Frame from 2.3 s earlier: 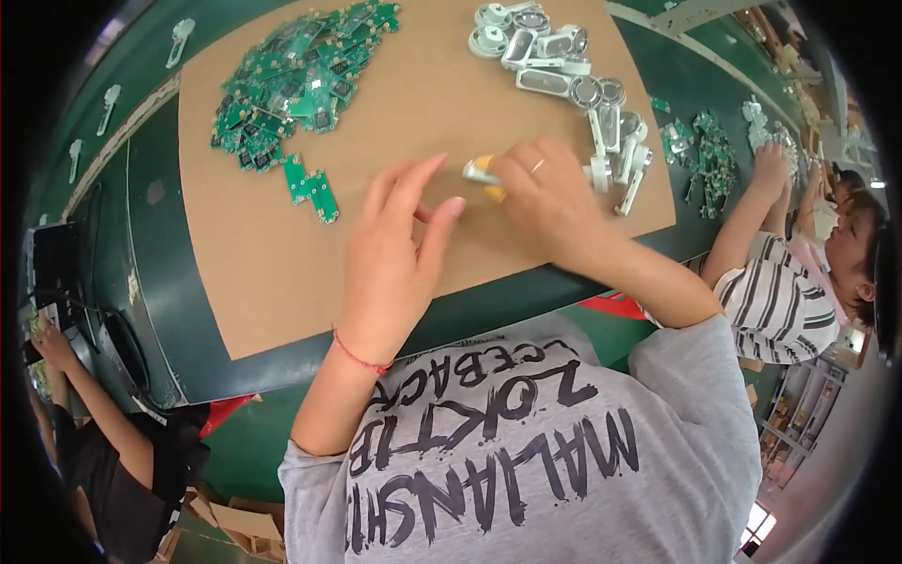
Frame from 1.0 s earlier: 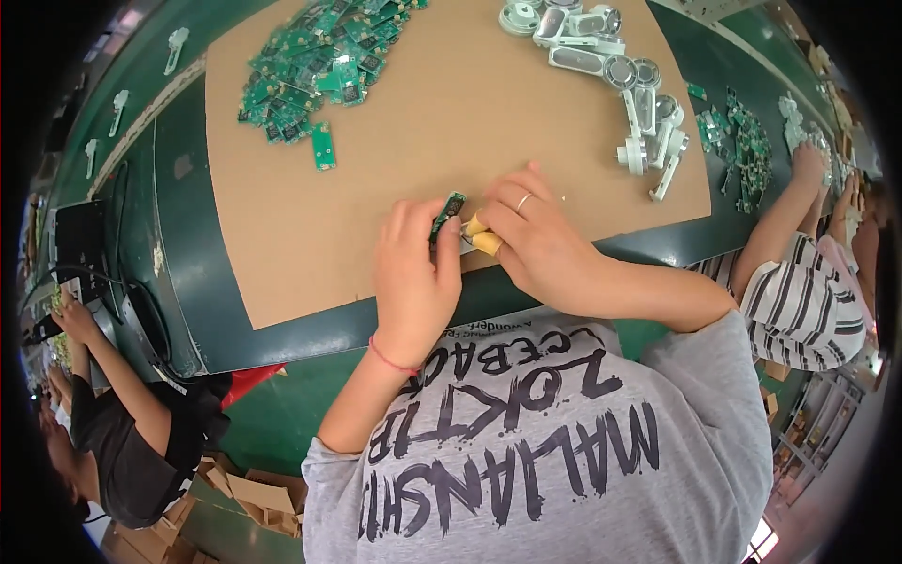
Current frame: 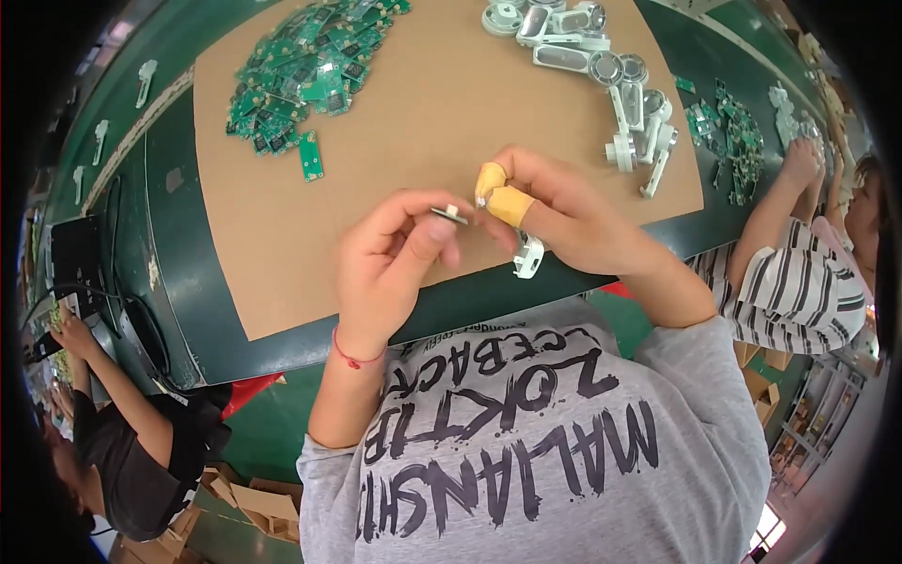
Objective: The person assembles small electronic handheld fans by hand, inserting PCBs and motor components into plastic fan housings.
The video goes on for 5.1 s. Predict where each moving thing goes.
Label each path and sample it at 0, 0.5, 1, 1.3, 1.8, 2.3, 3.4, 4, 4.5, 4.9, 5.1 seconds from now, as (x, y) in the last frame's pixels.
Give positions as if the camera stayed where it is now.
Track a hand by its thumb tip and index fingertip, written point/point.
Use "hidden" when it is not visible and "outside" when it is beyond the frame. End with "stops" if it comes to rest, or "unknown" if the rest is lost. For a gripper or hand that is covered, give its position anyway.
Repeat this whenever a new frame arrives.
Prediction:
pale green fan housing: (528, 251) (524, 281) (522, 284) (533, 293) (551, 312) (522, 308) (456, 258) (446, 198) (439, 181) (424, 166) (422, 164)
green circuit board: (448, 216) (456, 258) (454, 261) (460, 268) (468, 285) (456, 272) (445, 217) (484, 222) (467, 220) (449, 192) (447, 196)
left hand: (438, 219)/(451, 199) (450, 251)/(468, 249) (451, 257)/(460, 257) (464, 267)/(466, 263) (478, 288)/(469, 276) (461, 275)/(459, 264) (422, 195)/(483, 215) (437, 212)/(405, 140) (434, 186)/(399, 127) (405, 173)/(378, 121) (393, 168)/(370, 112)
right hand: (496, 199)/(483, 208) (492, 245)/(484, 234) (496, 250)/(495, 244) (496, 253)/(494, 246) (509, 268)/(507, 262) (491, 266)/(480, 250) (484, 224)/(486, 224) (481, 198)/(467, 193) (471, 198)/(468, 190) (454, 190)/(450, 173) (447, 201)/(438, 211)

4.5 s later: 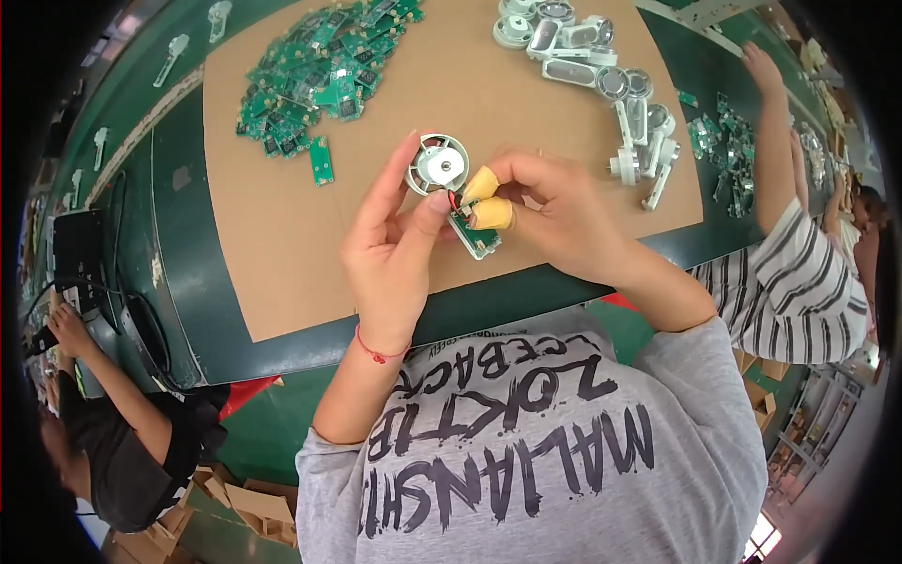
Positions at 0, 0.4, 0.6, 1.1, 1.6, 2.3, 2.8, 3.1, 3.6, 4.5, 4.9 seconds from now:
pale green fan housing: (450, 192) (434, 176) (433, 175) (431, 169) (422, 152) (411, 169) (405, 175) (414, 176) (401, 206) (401, 213) (413, 220)
green circuit board: (476, 231) (459, 205) (457, 211) (450, 200) (453, 177) (433, 206) (432, 206) (437, 208) (429, 232) (424, 241) (453, 249)
left hand: (444, 197)/(412, 137) (417, 183)/(391, 131) (406, 178)/(384, 122) (448, 183)/(391, 112) (414, 177)/(418, 173) (391, 193)/(398, 198) (391, 204)/(399, 209) (389, 199)/(366, 175) (323, 180)/(373, 129) (338, 161)/(375, 138) (377, 174)/(397, 141)
right hand: (480, 209)/(477, 201) (463, 201)/(459, 184) (456, 212)/(447, 221) (457, 212)/(450, 204) (460, 195)/(453, 160) (436, 214)/(435, 214) (438, 224)/(445, 203) (444, 202)/(423, 204) (435, 219)/(392, 210) (436, 229)/(436, 198) (437, 216)/(436, 192)

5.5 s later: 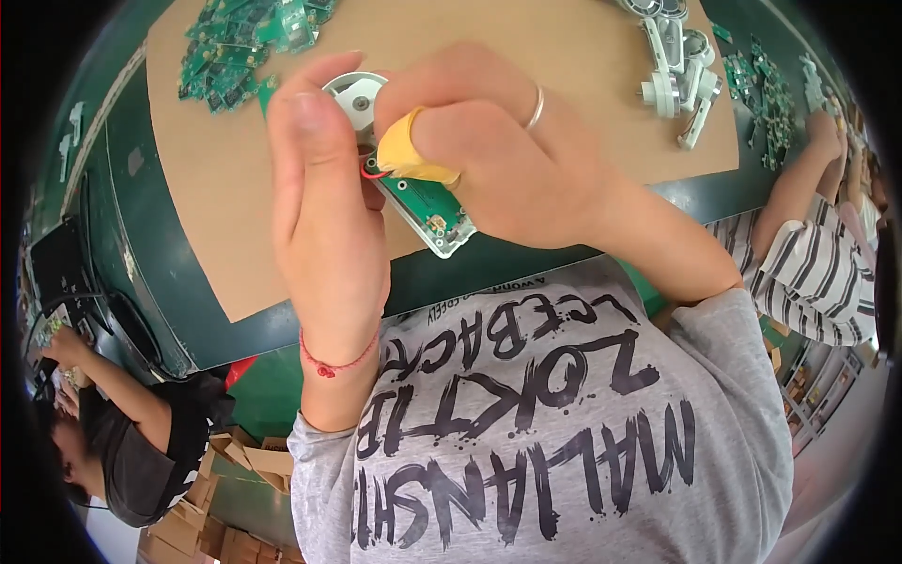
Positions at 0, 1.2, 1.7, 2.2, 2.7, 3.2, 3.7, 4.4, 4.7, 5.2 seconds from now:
pale green fan housing: (388, 162) (382, 141) (386, 149) (369, 162) (366, 160) (349, 153) (353, 134) (361, 132) (316, 108) outside
green circuit board: (421, 202) (420, 189) (423, 194) (401, 205) (393, 209) (396, 214) (393, 177) (371, 149) (360, 137) outside
left hand: (293, 94)/(352, 66) (313, 97)/(355, 65) (310, 91)/(353, 52) (305, 69)/(354, 34) (273, 77)/(323, 36) (200, 125)/(285, 43) (224, 107)/(309, 49) (286, 77)/(358, 48) (224, 96)/(269, 47) (314, 75)/(238, 39)
right hand: (409, 151)/(406, 139) (415, 167)/(405, 127) (395, 151)/(401, 135) (380, 155)/(378, 123) (363, 137)/(382, 126) (358, 158)/(380, 146) (380, 141)/(406, 93) (346, 105)/(370, 196) (342, 131)/(361, 197) outside

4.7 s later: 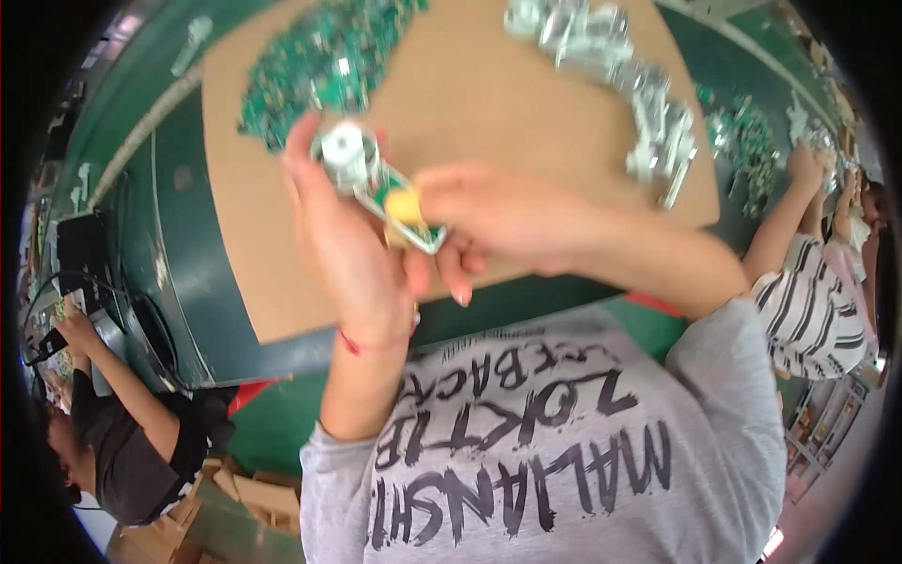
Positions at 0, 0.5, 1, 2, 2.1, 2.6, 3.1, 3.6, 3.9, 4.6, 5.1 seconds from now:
pale green fan housing: (372, 180) outside outside hidden hidden hidden hidden hidden hidden hidden hidden
green circuit board: (403, 207) outside outside hidden hidden hidden hidden hidden hidden hidden hidden
pale green fan housing: hidden hidden (543, 46) (484, 216) (481, 221) (452, 221) (457, 224) (459, 227) (478, 249) (483, 262) (493, 270)
green circuit board: (321, 166) (321, 166) (321, 166) (321, 166) (321, 166) (321, 166) (321, 166) (321, 166) (322, 161) (386, 240) (434, 229)
left hand: (297, 154)/(330, 118) (375, 157)/(308, 107) (424, 173)/(422, 126) (433, 209)/(434, 170) (440, 218)/(443, 179) (426, 230)/(417, 181) (427, 224)/(417, 171) (436, 235)/(427, 183) (322, 169)/(296, 143) (391, 242)/(390, 221) (437, 228)/(446, 192)
right hand: (391, 202)/(400, 253) outside (537, 17)/(528, 1) (491, 189)/(473, 189) (483, 219)/(469, 216) (468, 238)/(458, 210) (471, 250)/(471, 223) (479, 248)/(476, 225) (487, 225)/(475, 213) (489, 230)/(469, 224) (491, 234)/(487, 209)

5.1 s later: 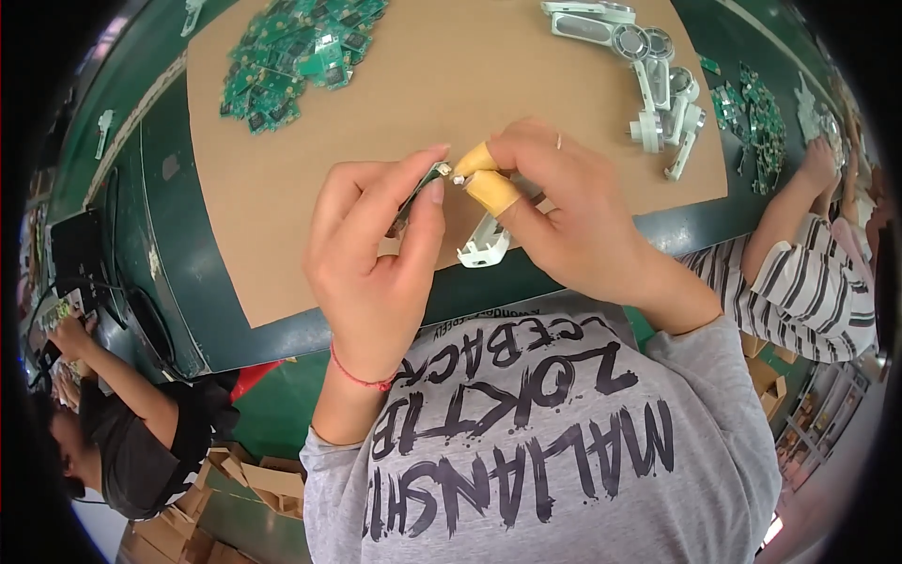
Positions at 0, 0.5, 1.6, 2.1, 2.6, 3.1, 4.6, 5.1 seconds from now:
pale green fan housing: (489, 237) (477, 240) (480, 265) (476, 287) (491, 247) (516, 205) (437, 160) (438, 153)
green circuit board: (421, 192) (433, 191) hidden hidden (448, 200) (493, 171) (461, 203) (463, 187)
left hand: (426, 192)/(434, 152) (423, 203)/(432, 154) (427, 236)/(443, 180) (418, 266)/(431, 216) (426, 223)/(436, 169) (475, 224)/(420, 139) (426, 160)/(385, 93) (425, 164)/(383, 98)
right hand: (487, 198)/(481, 170) (480, 191)/(492, 171) (483, 215)/(502, 203) (473, 250)/(484, 231) (467, 213)/(475, 186) (503, 175)/(506, 146) (484, 192)/(482, 171) (481, 176)/(480, 144)

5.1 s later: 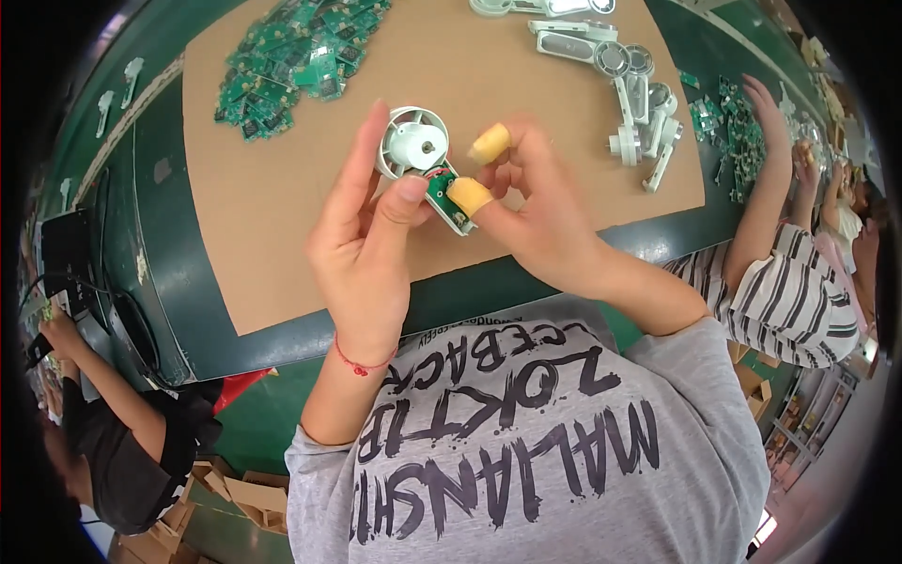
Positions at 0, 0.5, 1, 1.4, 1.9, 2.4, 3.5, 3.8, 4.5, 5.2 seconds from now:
pale green fan housing: (426, 166) outside outside hidden hidden hidden hidden hidden hidden hidden
green circuit board: (450, 199) outside hidden hidden hidden hidden hidden hidden hidden hidden
pale green fan housing: hidden outside outside (464, 105) (451, 202) (455, 201) (471, 246) (465, 251) (468, 237) (462, 270)
green circuit board: hidden hidden hidden hidden (306, 89) (332, 190) (426, 216) (420, 227) (390, 209) (432, 222)
fan housing with silver face: (584, 51) (584, 51) (584, 51) (608, 71) stops
fan housing with silver face: (582, 3) (582, 3) (582, 3) (553, 13) (555, 21) stops
pale green fan housing: (507, 4) (507, 4) (507, 4) (545, 70) (544, 78) stops
fan housing with silver face: (575, 30) (575, 30) (575, 30) (586, 46) stops
left hand: (414, 177)/(375, 112) (392, 135)/(326, 92) (401, 167)/(386, 112) (336, 153)/(332, 134) (305, 100)/(303, 65) (344, 199)/(350, 179) (438, 209)/(449, 158) (434, 213)/(444, 161) (412, 206)/(400, 148) (450, 189)/(503, 211)
right hand: (466, 189)/(465, 158) outside/(451, 24) outside (493, 140)/(477, 117) (474, 213)/(462, 200) (474, 210)/(465, 199) (485, 206)/(500, 193) (479, 211)/(497, 200) (462, 186)/(441, 174) (484, 244)/(478, 224)

